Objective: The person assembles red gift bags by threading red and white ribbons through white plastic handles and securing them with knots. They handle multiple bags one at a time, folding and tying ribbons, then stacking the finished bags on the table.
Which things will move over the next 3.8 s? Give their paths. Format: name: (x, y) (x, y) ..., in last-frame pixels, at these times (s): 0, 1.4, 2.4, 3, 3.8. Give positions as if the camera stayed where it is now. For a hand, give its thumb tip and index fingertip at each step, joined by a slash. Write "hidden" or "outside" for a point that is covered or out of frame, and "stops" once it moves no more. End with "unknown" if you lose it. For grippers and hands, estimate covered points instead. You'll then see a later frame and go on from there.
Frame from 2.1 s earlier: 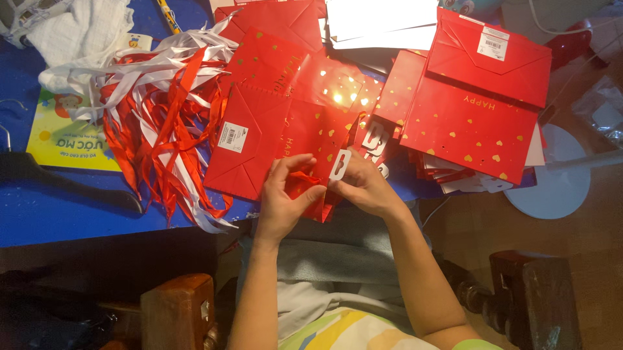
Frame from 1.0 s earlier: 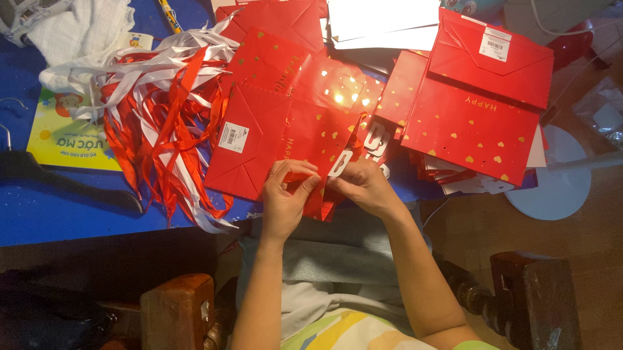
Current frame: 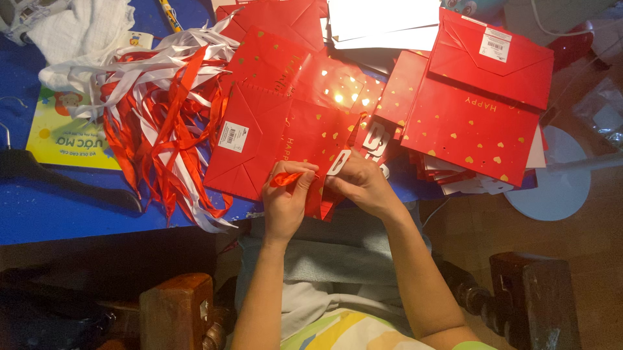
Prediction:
red ribbon handle: (286, 179) (279, 167) (270, 177) (264, 178) (261, 179)
left hand: (311, 170)/(309, 172) (312, 174)/(310, 168) (317, 176)/(313, 166) (294, 165)/(302, 162) (308, 169)/(310, 167)

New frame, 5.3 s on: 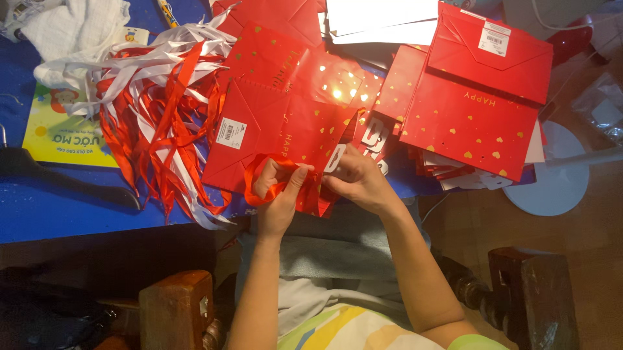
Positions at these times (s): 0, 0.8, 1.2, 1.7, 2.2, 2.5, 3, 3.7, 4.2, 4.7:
red gift bag with gold hearts: (278, 145) (277, 152) (277, 152) (277, 152) (277, 152) (277, 152) (281, 147) (283, 128) (333, 101) (373, 115)
red ribbon handle: (258, 177) (254, 174) (244, 176) (248, 176) (222, 126) (214, 126) hidden hidden hidden hidden
left hand: (304, 168)/(303, 166) (293, 160)/(293, 161) (276, 157)/(280, 162) (269, 170)/(278, 176) (177, 178)/(200, 175) (260, 161)/(259, 154) (350, 189)/(325, 148) (307, 168)/(305, 158) (245, 78)/(244, 77) (305, 102)/(305, 91)
right hand: (324, 180)/(316, 163) (363, 160)/(364, 154) (325, 168)/(335, 173) (305, 171)/(305, 166) (247, 101)/(244, 102) (244, 90)/(231, 58) (352, 142)/(344, 136) (327, 177)/(311, 161) (339, 141)/(322, 134) (281, 131)/(271, 128)

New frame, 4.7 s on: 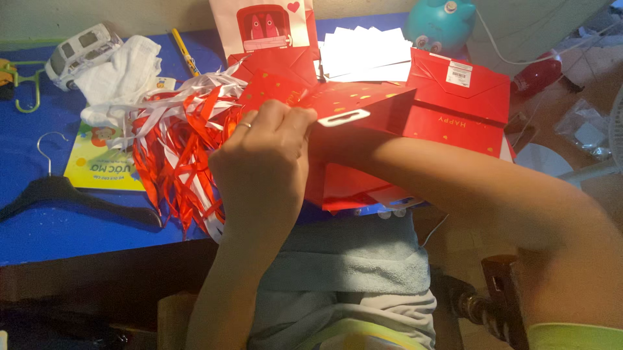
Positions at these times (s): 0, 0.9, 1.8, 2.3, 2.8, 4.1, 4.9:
red gift bag with gold hearts: (360, 131) (312, 142) (304, 149) (306, 160) (306, 175) (304, 173) (438, 113)
white cardboard insert: hidden hidden (384, 44) (363, 62) stops
left hand: (306, 126)/(305, 117) (224, 128)/(225, 124) (353, 195)/(348, 174) (274, 146)/(249, 123) (279, 159)/(241, 117) (300, 194)/(273, 164) (394, 175)/(388, 140)
right hand: (285, 157)/(276, 155) (352, 156)/(336, 144) (396, 60)/(393, 61) (329, 102)/(336, 71) (330, 137)/(326, 106) (338, 189)/(346, 152) (487, 130)/(503, 104)

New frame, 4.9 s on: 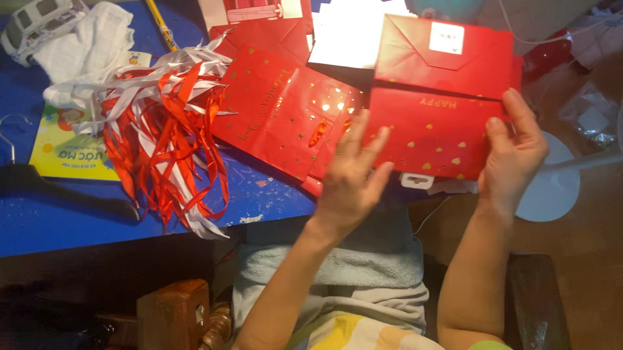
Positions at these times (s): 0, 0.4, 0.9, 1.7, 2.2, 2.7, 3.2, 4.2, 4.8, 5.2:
red gift bag with gold hearts: (440, 99) (449, 108) (455, 108) stops
red gift bag with gold hearts: (282, 112) (282, 112) (292, 112) (278, 138) (266, 155) stops
red ribbon handle: (318, 133) (318, 133) (318, 134) (316, 156) (310, 164) (311, 162) (309, 163) (306, 165) (301, 162) (298, 165)
left hand: (390, 166)/(386, 128) (432, 179)/(436, 149) (323, 139)/(312, 118) (313, 160)/(306, 160) (314, 169)/(304, 162) (309, 159)/(305, 159) (307, 161)/(304, 162) (304, 165)/(302, 167) (299, 165)/(297, 159) (305, 160)/(302, 162)
right hand: (490, 118)/(510, 89) (497, 130)/(511, 105) (343, 149)/(342, 125) (329, 151)/(333, 118) (329, 161)/(327, 131) (327, 165)/(324, 149) (322, 163)/(320, 156) (320, 165)/(318, 163) stops

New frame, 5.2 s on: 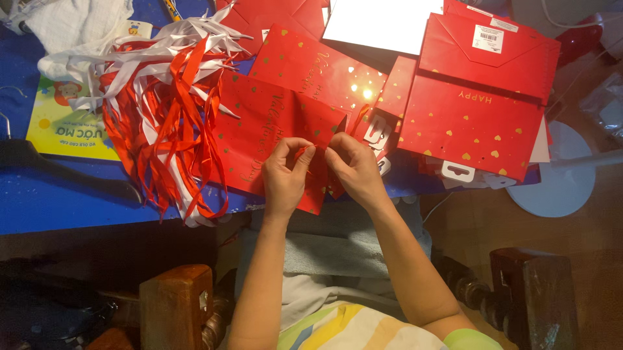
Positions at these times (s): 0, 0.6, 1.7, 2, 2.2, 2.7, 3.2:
red ribbon handle: (307, 151) (302, 149) (298, 148) (295, 146) (295, 142) (291, 143) (288, 153)
left hand: (313, 146)/(310, 147) (317, 146)/(312, 144) (312, 145)/(307, 144) (297, 141)/(297, 143) (313, 145)/(306, 138) (306, 142)/(308, 146) (317, 144)/(312, 141)

